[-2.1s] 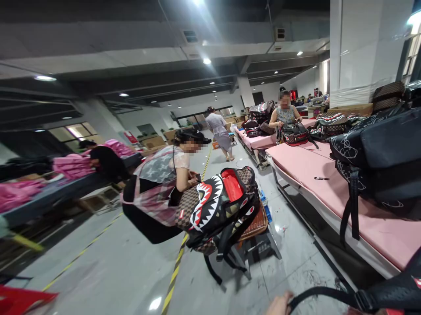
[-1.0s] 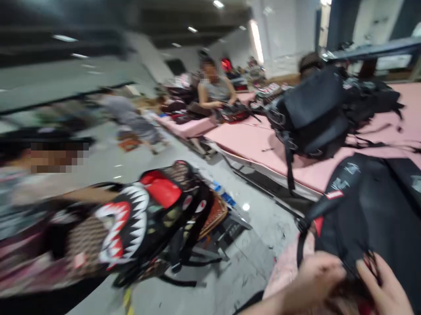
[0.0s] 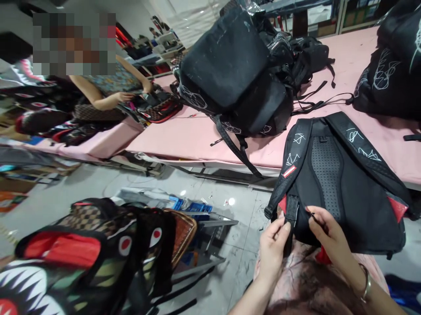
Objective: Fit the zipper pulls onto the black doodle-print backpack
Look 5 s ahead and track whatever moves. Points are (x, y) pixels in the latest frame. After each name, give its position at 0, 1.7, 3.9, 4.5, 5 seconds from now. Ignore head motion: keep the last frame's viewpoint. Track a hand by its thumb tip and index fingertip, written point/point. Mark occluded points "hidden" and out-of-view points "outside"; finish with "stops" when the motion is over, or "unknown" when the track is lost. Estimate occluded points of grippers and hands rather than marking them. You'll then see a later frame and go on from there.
black doodle-print backpack: (337, 188) (334, 194) (333, 196) (340, 195) (338, 193)
small thread snips with red ribbon: (317, 220) hidden hidden (328, 221) (298, 217)
left hand: (291, 225)/(294, 223) (304, 239)/(306, 232) (279, 234)/(289, 243) (277, 205)/(282, 201) (283, 224)/(286, 221)

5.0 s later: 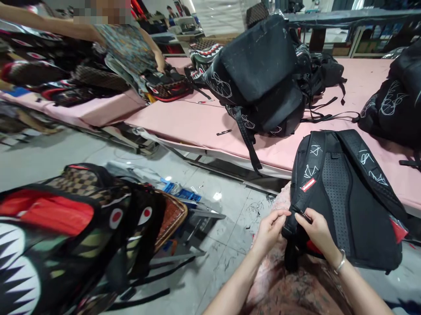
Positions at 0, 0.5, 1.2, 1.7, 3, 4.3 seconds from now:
black doodle-print backpack: (343, 199) (325, 189) (344, 200) (344, 200) (342, 198) (352, 200)
small thread snips with red ribbon: (303, 216) (308, 207) (298, 204) (301, 206) (297, 233) (308, 216)
left hand: (289, 219)/(291, 218) (294, 226)/(296, 226) (279, 223)/(278, 209) (285, 223)/(286, 224) (281, 218)/(278, 224) (303, 205)/(293, 199)
right hand: (297, 217)/(299, 223) (297, 214)/(301, 217) (291, 204)/(295, 215) (293, 206)/(296, 214) (298, 235)/(294, 228) (305, 215)/(301, 220)

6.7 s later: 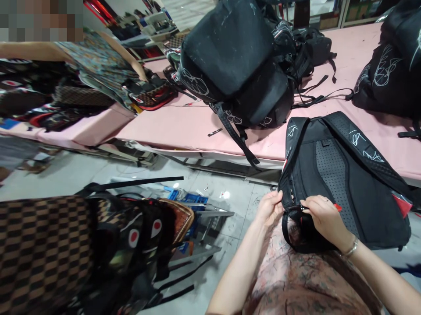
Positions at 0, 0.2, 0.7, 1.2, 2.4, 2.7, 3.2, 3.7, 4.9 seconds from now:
black doodle-print backpack: (341, 182) (339, 182) (338, 183) (337, 183) (343, 184) (343, 185) (343, 186) (342, 186) (332, 187)
small thread snips with red ribbon: (299, 208) (298, 208) (299, 206) (297, 210) (317, 203) (318, 203) (318, 202) (314, 199) (322, 191)
left hand: (287, 192)/(287, 195) (285, 192)/(286, 195) (287, 194)/(289, 192) (285, 193)/(287, 187) (306, 205)/(307, 196) (310, 206)/(312, 196) (311, 205)/(312, 195) (312, 206)/(314, 197) (296, 198)/(295, 185)
right hand: (307, 208)/(300, 207) (307, 209)/(299, 207) (305, 206)/(300, 207) (306, 209)/(300, 211) (321, 209)/(317, 202) (319, 210)/(317, 201) (319, 209)/(318, 200) (315, 208)/(314, 198) (318, 194)/(315, 190)

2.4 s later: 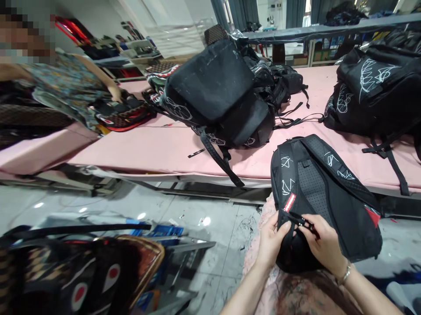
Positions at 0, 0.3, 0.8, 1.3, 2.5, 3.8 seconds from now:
black doodle-print backpack: (321, 199) (321, 200) (321, 201) (320, 201) (313, 203) (300, 203)
small thread snips with red ribbon: (301, 220) (301, 221) (302, 220) (298, 217) (304, 208) (288, 190)
left hand: (291, 224)/(291, 214) (294, 224)/(295, 214) (294, 223)/(295, 213) (296, 224)/(298, 214) (280, 217)/(279, 204) (270, 220)/(275, 209)
right hand: (304, 227)/(301, 220) (303, 228)/(301, 219) (303, 226)/(301, 217) (300, 226)/(298, 216) (300, 211)/(298, 208) (283, 198)/(284, 196)

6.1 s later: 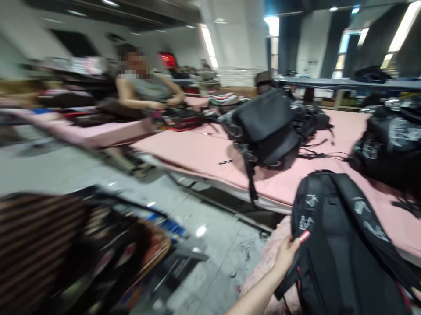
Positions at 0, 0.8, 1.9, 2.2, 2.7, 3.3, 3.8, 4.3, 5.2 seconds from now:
black doodle-print backpack: hidden (328, 247) (340, 232) (340, 232) (341, 234) (339, 234) (341, 236) (343, 236) (338, 232)
small thread snips with red ribbon: hidden (399, 239) (394, 295) (385, 294) (383, 287) (385, 281) (382, 274) (385, 271) (363, 285)

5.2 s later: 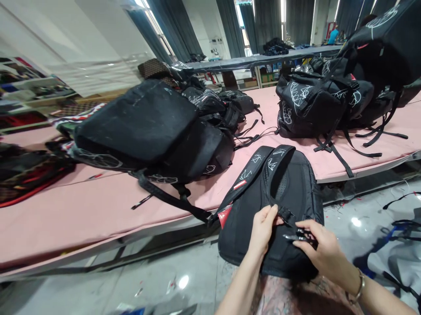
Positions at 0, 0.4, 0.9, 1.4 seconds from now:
small thread snips with red ribbon: (300, 237) (299, 214) (296, 217) (293, 218)
right hand: (301, 237)/(297, 225) (306, 213)/(303, 212) (303, 218)/(301, 217) (302, 219)/(300, 220)

